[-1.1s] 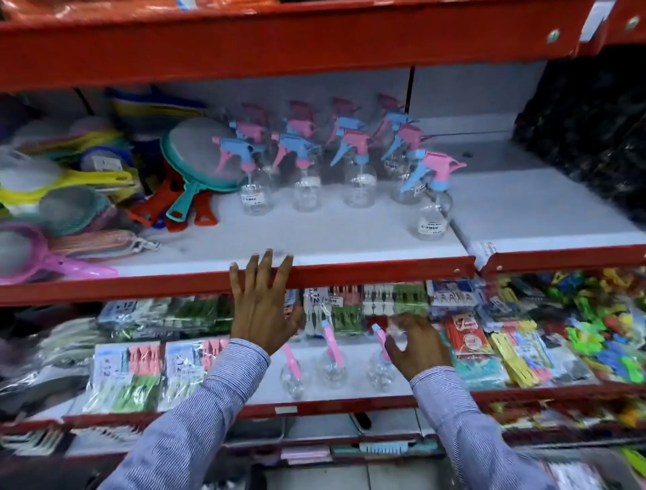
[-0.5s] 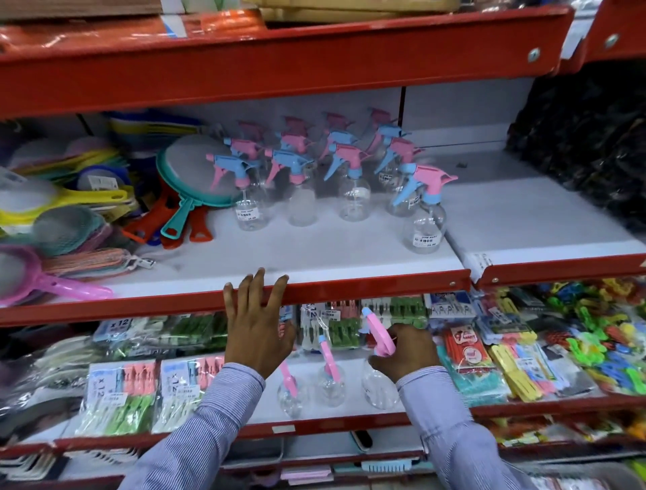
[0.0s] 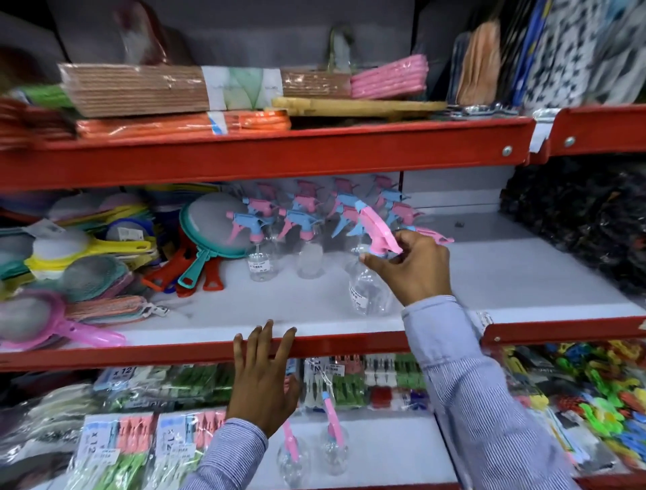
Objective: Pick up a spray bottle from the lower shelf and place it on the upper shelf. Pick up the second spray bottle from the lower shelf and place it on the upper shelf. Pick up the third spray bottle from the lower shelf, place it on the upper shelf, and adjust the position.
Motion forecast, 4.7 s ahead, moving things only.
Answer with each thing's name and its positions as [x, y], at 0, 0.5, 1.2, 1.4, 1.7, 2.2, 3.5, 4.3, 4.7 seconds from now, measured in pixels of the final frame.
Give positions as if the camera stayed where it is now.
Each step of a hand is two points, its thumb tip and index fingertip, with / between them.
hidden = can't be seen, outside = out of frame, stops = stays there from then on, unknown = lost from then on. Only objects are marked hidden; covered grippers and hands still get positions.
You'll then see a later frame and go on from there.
clear spray bottle with pink head and blue trigger: [371, 265] [361, 273] stops
clear spray bottle with pink head and blue trigger: [334, 437] [334, 437] [334, 437] [334, 437] [334, 437] [331, 415] [300, 278] stops
left hand: [294, 384]/[289, 334] [294, 387]/[291, 337] [293, 386]/[291, 334] [274, 373]/[262, 323] [243, 373]/[238, 336] [243, 387]/[237, 339] [239, 397]/[240, 340] [203, 382]/[207, 339] [206, 385]/[207, 338]
right hand: [362, 256]/[378, 248] [355, 263]/[383, 241] [359, 268]/[391, 241] [371, 315]/[390, 296] [330, 428]/[340, 406] [325, 418]/[335, 405] [299, 268]/[320, 244] [291, 397]/[304, 384] [279, 446]/[289, 432]

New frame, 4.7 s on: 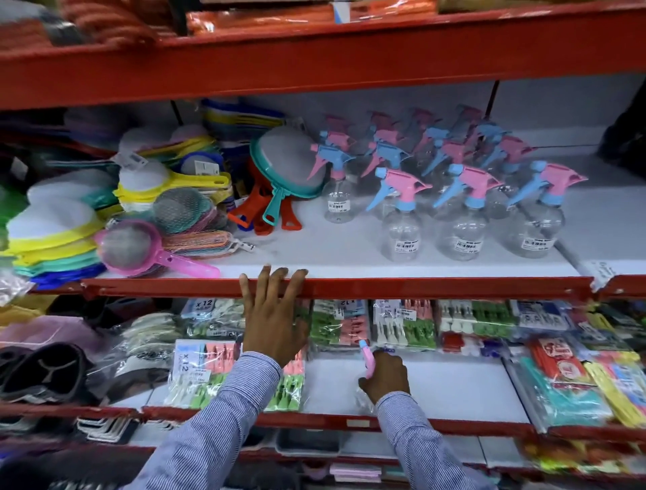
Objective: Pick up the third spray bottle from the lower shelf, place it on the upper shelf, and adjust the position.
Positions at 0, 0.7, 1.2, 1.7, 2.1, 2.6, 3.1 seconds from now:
clear spray bottle with pink head and blue trigger: [367, 378] [332, 217] [326, 218] [330, 221] [334, 220] [337, 219] [340, 219]
left hand: [303, 318]/[300, 274] [285, 315]/[278, 279] [284, 319]/[283, 277] [297, 288]/[282, 257] [338, 256]/[324, 230] [342, 254]/[327, 229] [393, 249]/[379, 225]
right hand: [363, 378]/[370, 367] [324, 218]/[340, 205] [322, 211]/[347, 182] [354, 240]/[367, 219] [344, 251]/[352, 234] [354, 251]/[366, 233] [419, 250]/[424, 228]

